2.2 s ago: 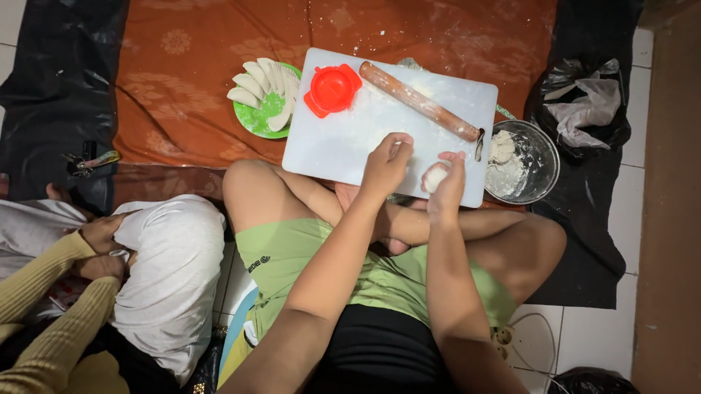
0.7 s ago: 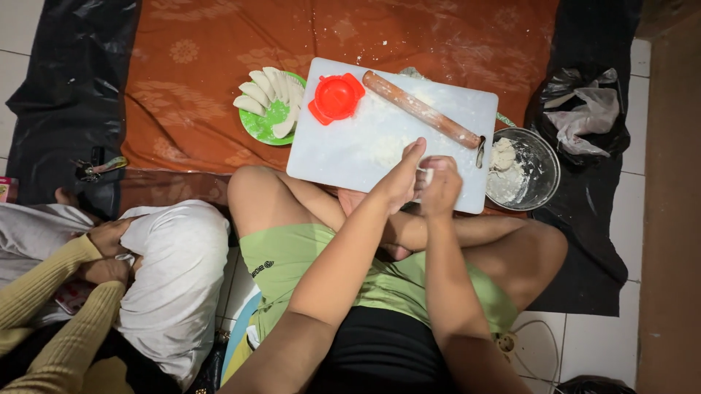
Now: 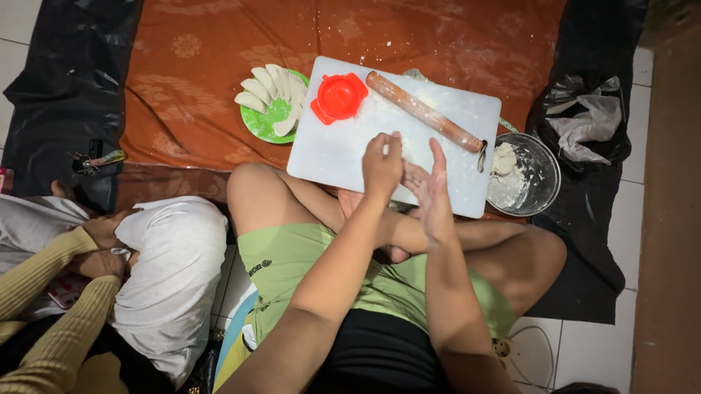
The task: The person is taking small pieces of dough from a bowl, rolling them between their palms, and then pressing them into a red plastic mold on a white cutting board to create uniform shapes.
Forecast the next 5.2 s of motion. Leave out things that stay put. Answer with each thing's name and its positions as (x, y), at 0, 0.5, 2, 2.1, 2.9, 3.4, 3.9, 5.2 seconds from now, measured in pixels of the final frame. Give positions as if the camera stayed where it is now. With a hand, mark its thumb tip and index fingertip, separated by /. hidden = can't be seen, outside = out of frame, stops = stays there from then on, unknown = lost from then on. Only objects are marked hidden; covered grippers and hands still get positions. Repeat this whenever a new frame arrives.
small white dough ball: (387, 150) (425, 173) hidden (453, 183) hidden hidden (445, 191) (430, 183)
left hand: (399, 139)/(403, 143) (420, 143)/(419, 153) (426, 145)/(427, 148) (433, 148)/(432, 152) (389, 136)/(393, 165) (425, 146)/(417, 148) (432, 151)/(426, 152) (429, 149)/(435, 164)
right hand: (445, 170)/(434, 140) (441, 166)/(423, 154) (439, 168)/(426, 170) (448, 162)/(440, 177) (446, 166)/(420, 152) (434, 171)/(419, 149) (482, 165)/(450, 180) (444, 167)/(424, 176)

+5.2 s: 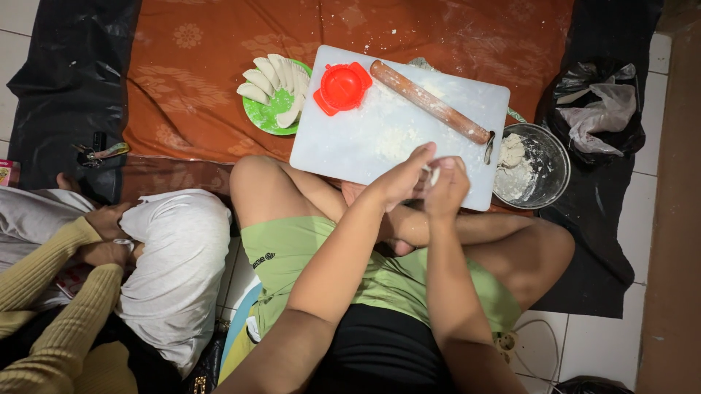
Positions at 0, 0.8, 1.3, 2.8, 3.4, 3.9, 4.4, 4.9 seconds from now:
small white dough ball: (435, 175) (375, 148) hidden hidden (457, 178) (382, 143) (401, 164) (448, 179)
left hand: (434, 140)/(440, 156) (368, 127)/(376, 136) (425, 137)/(418, 140) (421, 137)/(416, 149) (435, 154)/(437, 151) (397, 131)/(401, 136) (404, 136)/(407, 161) (432, 147)/(431, 160)
right hand: (449, 159)/(429, 168) (431, 164)/(418, 136) (433, 161)/(415, 158) (431, 164)/(421, 153) (447, 158)/(444, 178) (451, 159)/(424, 132) (434, 167)/(416, 159) (439, 161)/(432, 182)

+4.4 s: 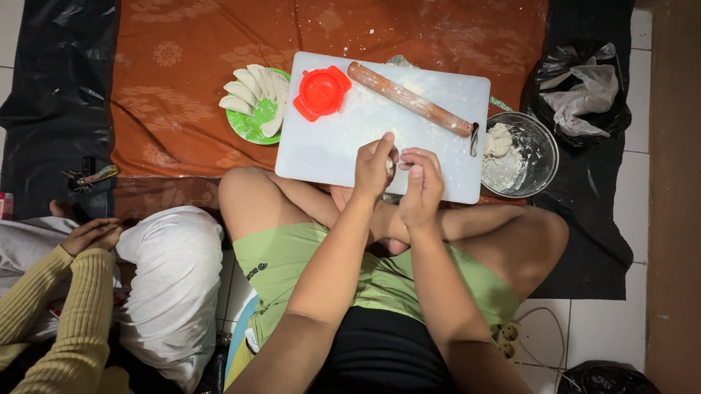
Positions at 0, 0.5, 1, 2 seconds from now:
small white dough ball: (389, 163) (436, 173) (387, 150) (441, 184)
left hand: (389, 136)/(395, 159) (416, 144)/(419, 157) (398, 144)/(397, 137) (430, 156)/(413, 145)
right hand: (419, 163)/(401, 157) (425, 156)/(421, 178) (418, 156)/(417, 140) (455, 155)/(445, 181)

